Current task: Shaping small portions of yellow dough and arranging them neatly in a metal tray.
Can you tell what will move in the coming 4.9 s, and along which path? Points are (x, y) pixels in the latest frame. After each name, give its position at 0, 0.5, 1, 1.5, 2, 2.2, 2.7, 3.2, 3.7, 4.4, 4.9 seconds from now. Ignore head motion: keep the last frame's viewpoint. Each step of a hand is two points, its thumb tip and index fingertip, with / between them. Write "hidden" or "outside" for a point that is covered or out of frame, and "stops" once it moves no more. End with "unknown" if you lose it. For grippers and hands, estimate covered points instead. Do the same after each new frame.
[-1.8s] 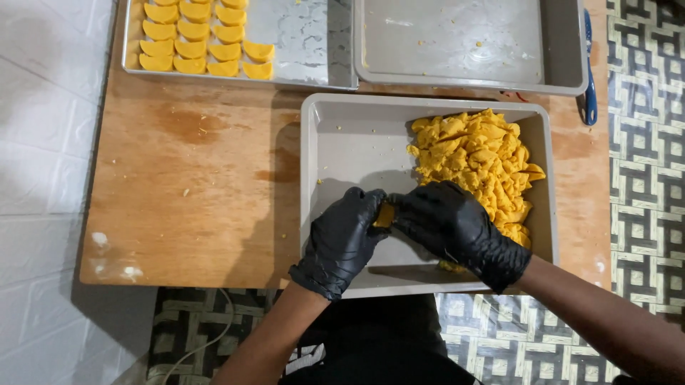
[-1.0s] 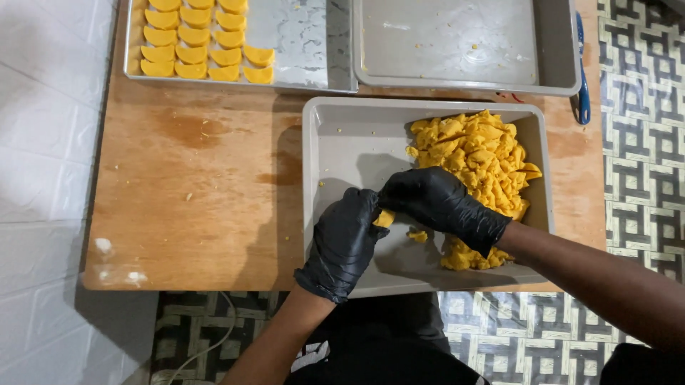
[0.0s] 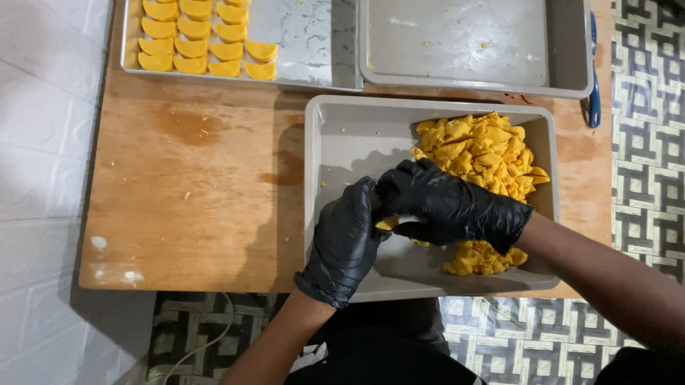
left hand: (391, 214)/(369, 179) (391, 228)/(390, 191) (390, 226)/(385, 194) (397, 217)/(388, 193) (396, 208)/(390, 182) (386, 221)/(380, 194) (386, 218)/(379, 187) (382, 223)/(377, 190) (386, 225)/(381, 190) (385, 220)/(381, 186) (396, 228)/(388, 199)
right hand: (385, 233)/(379, 216) (404, 239)/(401, 207) (393, 223)/(397, 202) (404, 214)/(396, 211) (400, 216)/(397, 211) (421, 225)/(409, 212) (418, 228)/(404, 215) (396, 248)/(391, 224) (416, 253)/(402, 210) (397, 256)/(392, 216) (391, 238)/(394, 200)

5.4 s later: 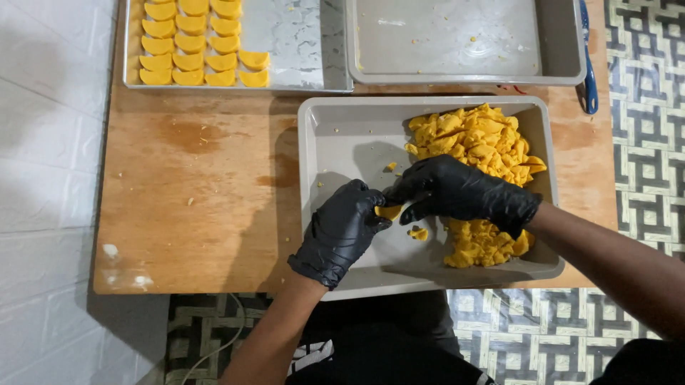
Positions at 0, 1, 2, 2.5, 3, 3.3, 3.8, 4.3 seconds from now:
left hand: (391, 219)/(382, 199) (391, 221)/(380, 199) (385, 222)/(377, 198) (379, 223)/(378, 196) (376, 218)/(371, 190) (380, 217)/(373, 189) (389, 214)/(379, 186) (388, 219)/(381, 190)
right hand: (397, 221)/(390, 205) (409, 240)/(399, 201) (393, 223)/(388, 183) (391, 218)/(390, 200) (399, 217)/(400, 210) (392, 225)/(393, 200) (397, 224)/(392, 194) (396, 222)/(395, 194)

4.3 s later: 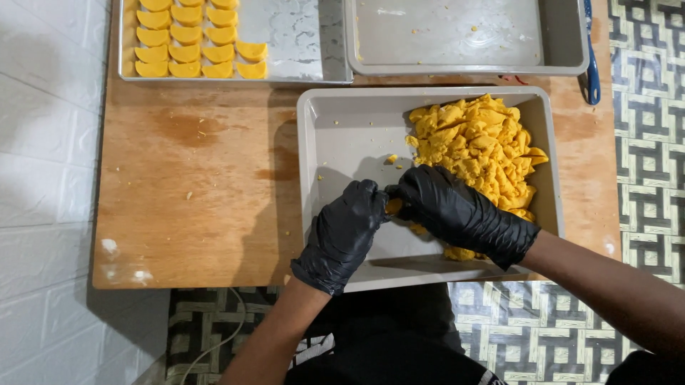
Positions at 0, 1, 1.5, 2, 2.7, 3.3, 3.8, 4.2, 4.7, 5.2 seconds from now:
small metal crescent cutter: (393, 205) (368, 202) (373, 203) (365, 209) (272, 188) (276, 178) (275, 179) (305, 180) (395, 182) (374, 176)
crescent-shaped yellow dough piece: (394, 206) (388, 210) (391, 212) (390, 220) (240, 23) (238, 32) (252, 35) stops
left hand: (389, 213)/(382, 183) (367, 212)/(359, 201) (370, 215)/(364, 202) (365, 217)/(357, 204) (268, 204)/(258, 191) (271, 195)/(261, 184) (271, 195)/(263, 183) (297, 198)/(294, 185) (401, 196)/(402, 181) (378, 182)/(379, 166)
right hand: (397, 216)/(397, 188) (391, 221)/(380, 194) (389, 222)/(386, 200) (385, 231)/(386, 209) (246, 32)/(239, 19) (244, 32)/(238, 22) (248, 23)/(240, 15) (400, 113)/(390, 90) (445, 204)/(439, 186) (436, 200)/(430, 193)

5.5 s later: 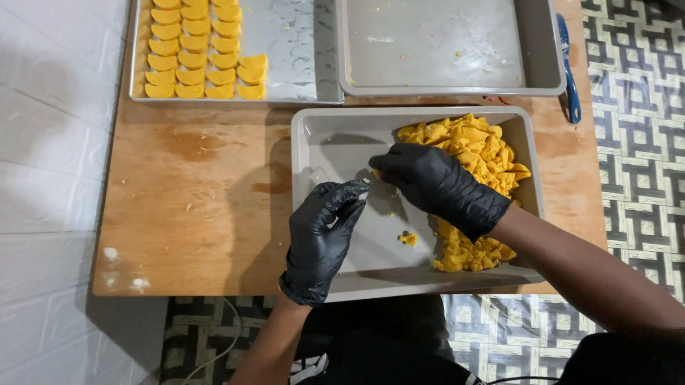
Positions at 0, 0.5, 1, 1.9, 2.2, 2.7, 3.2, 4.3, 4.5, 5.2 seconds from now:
small metal crescent cutter: (362, 191) (362, 192) (364, 196) (365, 197) (371, 202) (376, 230) (400, 225) (390, 208) stops
small yellow dough lump: (377, 173) (397, 190) (403, 203) (413, 227) (410, 223) (404, 215) (421, 201) (397, 206) (392, 210) (391, 212)
left hand: (366, 197)/(365, 183) (368, 199)/(364, 184) (372, 202)/(363, 187) (373, 206)/(366, 189) (377, 209)/(374, 193) (373, 221)/(371, 195) (395, 239)/(390, 197) (393, 225)/(392, 180) (391, 218)/(385, 185) (384, 211)/(384, 185)
right hand: (380, 175)/(377, 167) (401, 193)/(395, 184) (408, 211)/(398, 199) (416, 238)/(405, 220) (399, 250)/(396, 233) (398, 225)/(394, 212) (411, 209)/(406, 192) (392, 209)/(392, 194) (385, 210)/(382, 202) (394, 220)/(385, 210)

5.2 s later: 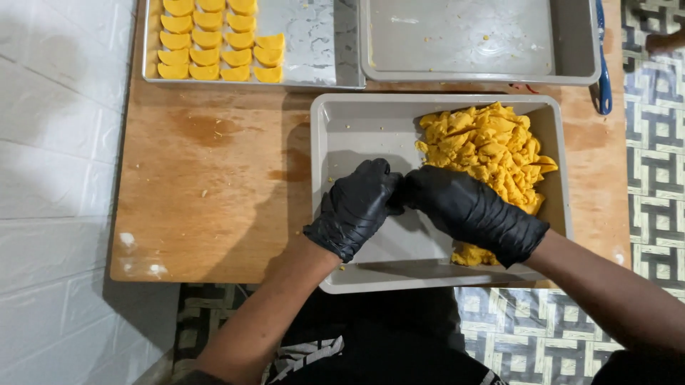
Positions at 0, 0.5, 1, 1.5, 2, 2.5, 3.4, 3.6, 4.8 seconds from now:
left hand: (394, 196)/(396, 170) (402, 205)/(401, 180) (399, 203)/(398, 175) (407, 204)/(401, 184) (396, 191)/(396, 172) (400, 193)/(396, 176) (405, 198)/(399, 191) (403, 193)/(393, 185) (401, 199)/(391, 166)
right hand: (409, 206)/(399, 195) (408, 203)/(410, 191) (409, 206)/(408, 196) (423, 191)/(424, 178) (400, 200)/(403, 197) (398, 200)/(405, 197) (412, 207)/(416, 184) (405, 206)/(404, 187) (408, 212)/(406, 178)

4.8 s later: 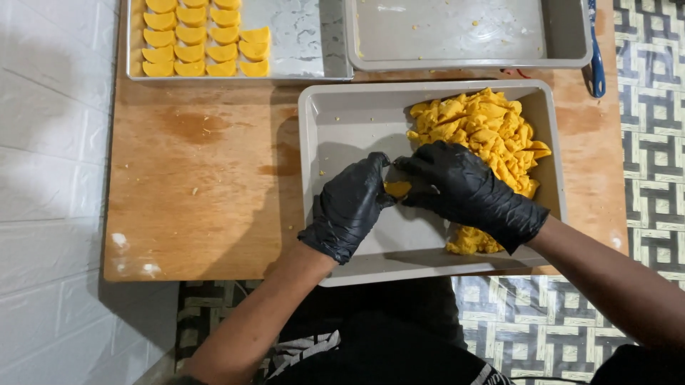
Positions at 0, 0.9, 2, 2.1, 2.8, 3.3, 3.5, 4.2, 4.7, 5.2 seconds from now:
left hand: (396, 192)/(384, 159) (397, 188)/(396, 182) (398, 199)/(391, 184) (394, 199)/(386, 184) (396, 203)/(391, 175) (391, 194)/(388, 179) (384, 192)/(381, 173) stops
right hand: (401, 205)/(399, 170) (417, 200)/(411, 180) (422, 213)/(408, 183) (412, 213)/(411, 187) (412, 194)/(399, 173) (422, 206)/(407, 203) (419, 201)/(404, 189) (424, 198)/(411, 188) (394, 200)/(398, 182) (429, 195)/(410, 170)

